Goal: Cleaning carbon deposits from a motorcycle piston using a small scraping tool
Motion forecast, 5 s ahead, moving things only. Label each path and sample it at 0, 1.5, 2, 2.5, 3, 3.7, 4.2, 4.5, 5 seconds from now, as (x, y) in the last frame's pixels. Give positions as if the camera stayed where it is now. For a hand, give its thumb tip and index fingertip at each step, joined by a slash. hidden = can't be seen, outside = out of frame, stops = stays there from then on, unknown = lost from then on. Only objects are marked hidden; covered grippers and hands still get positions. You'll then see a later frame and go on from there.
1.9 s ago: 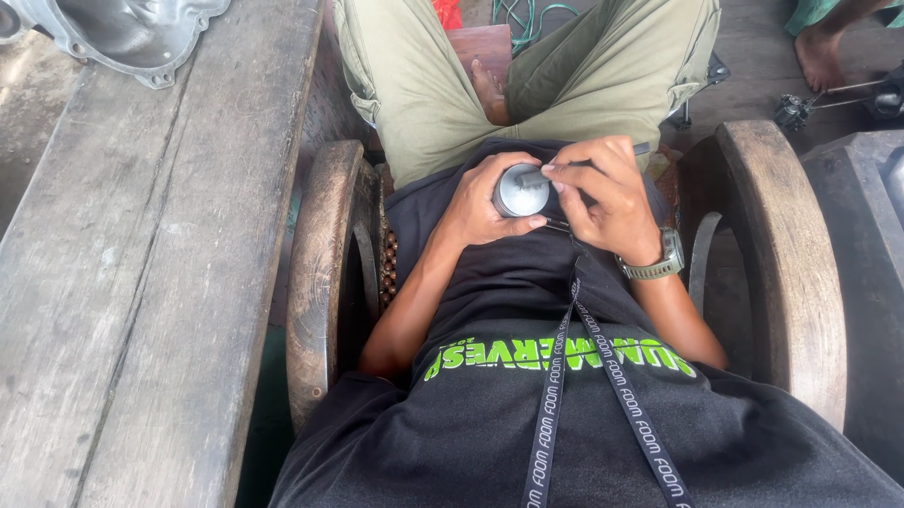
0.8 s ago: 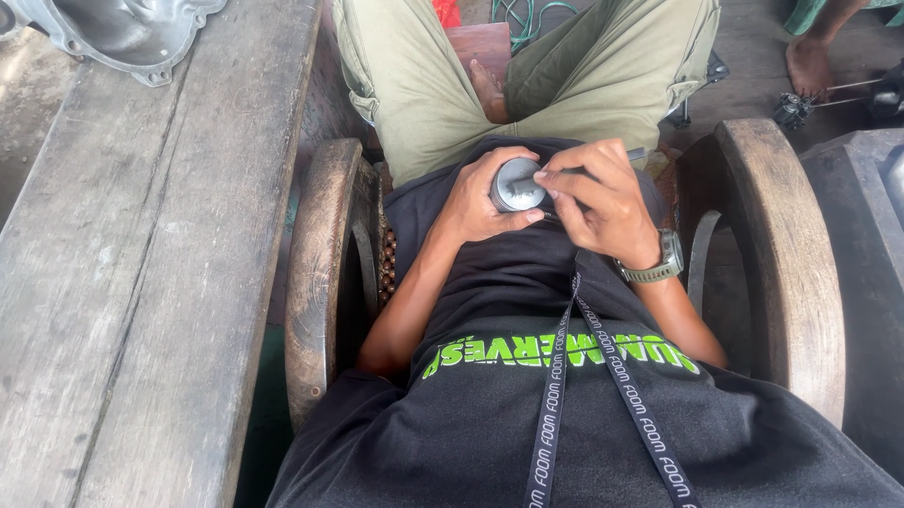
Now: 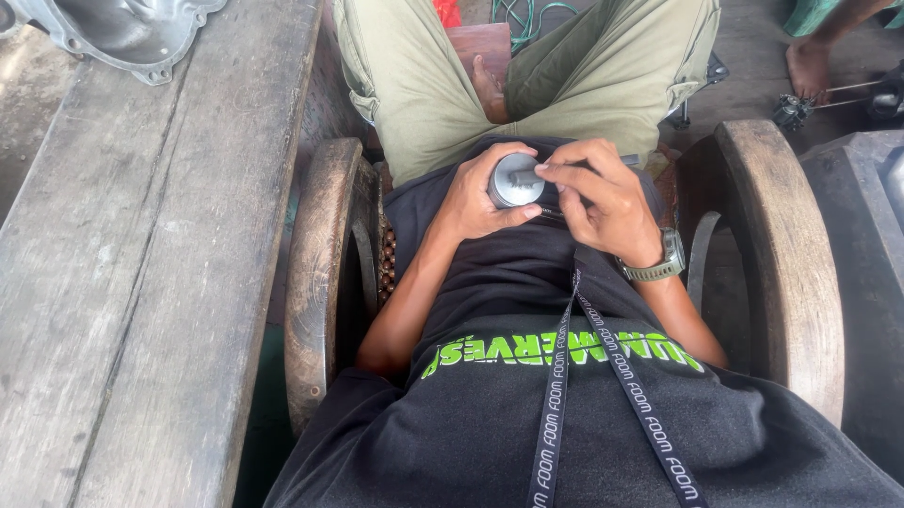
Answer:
flat dark metal scraper: (575, 169) (588, 158) (594, 160) (596, 153) (586, 142) (586, 148) (583, 153) (560, 169) (565, 166)
right hand: (562, 177)/(540, 177) (571, 171)/(546, 173) (576, 168)/(548, 174) (580, 165)/(552, 175) (564, 158)/(543, 174) (566, 165)/(541, 178) (560, 168)/(539, 180) (547, 181)/(528, 199) (550, 175)/(530, 194)

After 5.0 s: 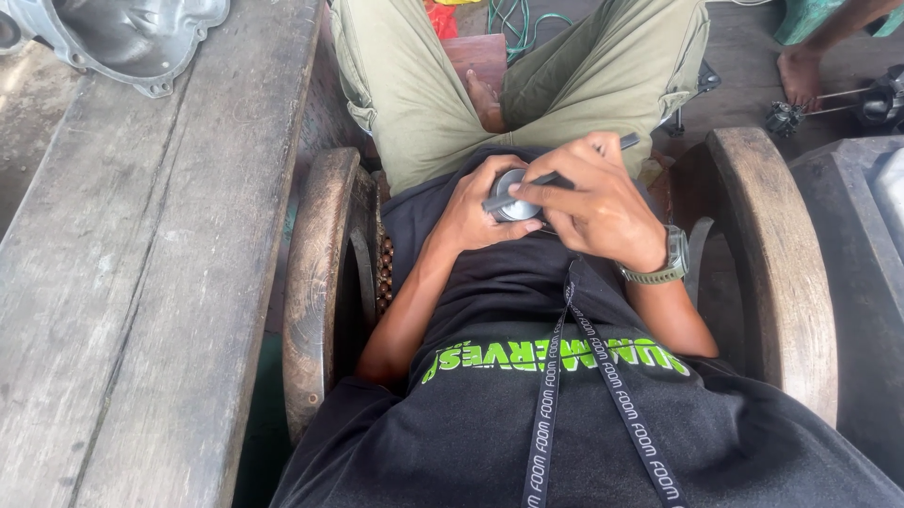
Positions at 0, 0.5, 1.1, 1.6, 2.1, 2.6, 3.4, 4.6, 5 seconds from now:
flat dark metal scraper: (559, 174) (572, 163) (586, 150) (584, 155) (572, 164) (569, 169) (582, 157) stops
right hand: (545, 183)/(526, 201) (556, 176)/(533, 192) (569, 161)/(543, 174) (565, 168)/(540, 181) (557, 174)/(534, 189) (555, 176)/(530, 192) (565, 169)/(541, 184) (566, 167)/(543, 178) (565, 172)/(544, 188)

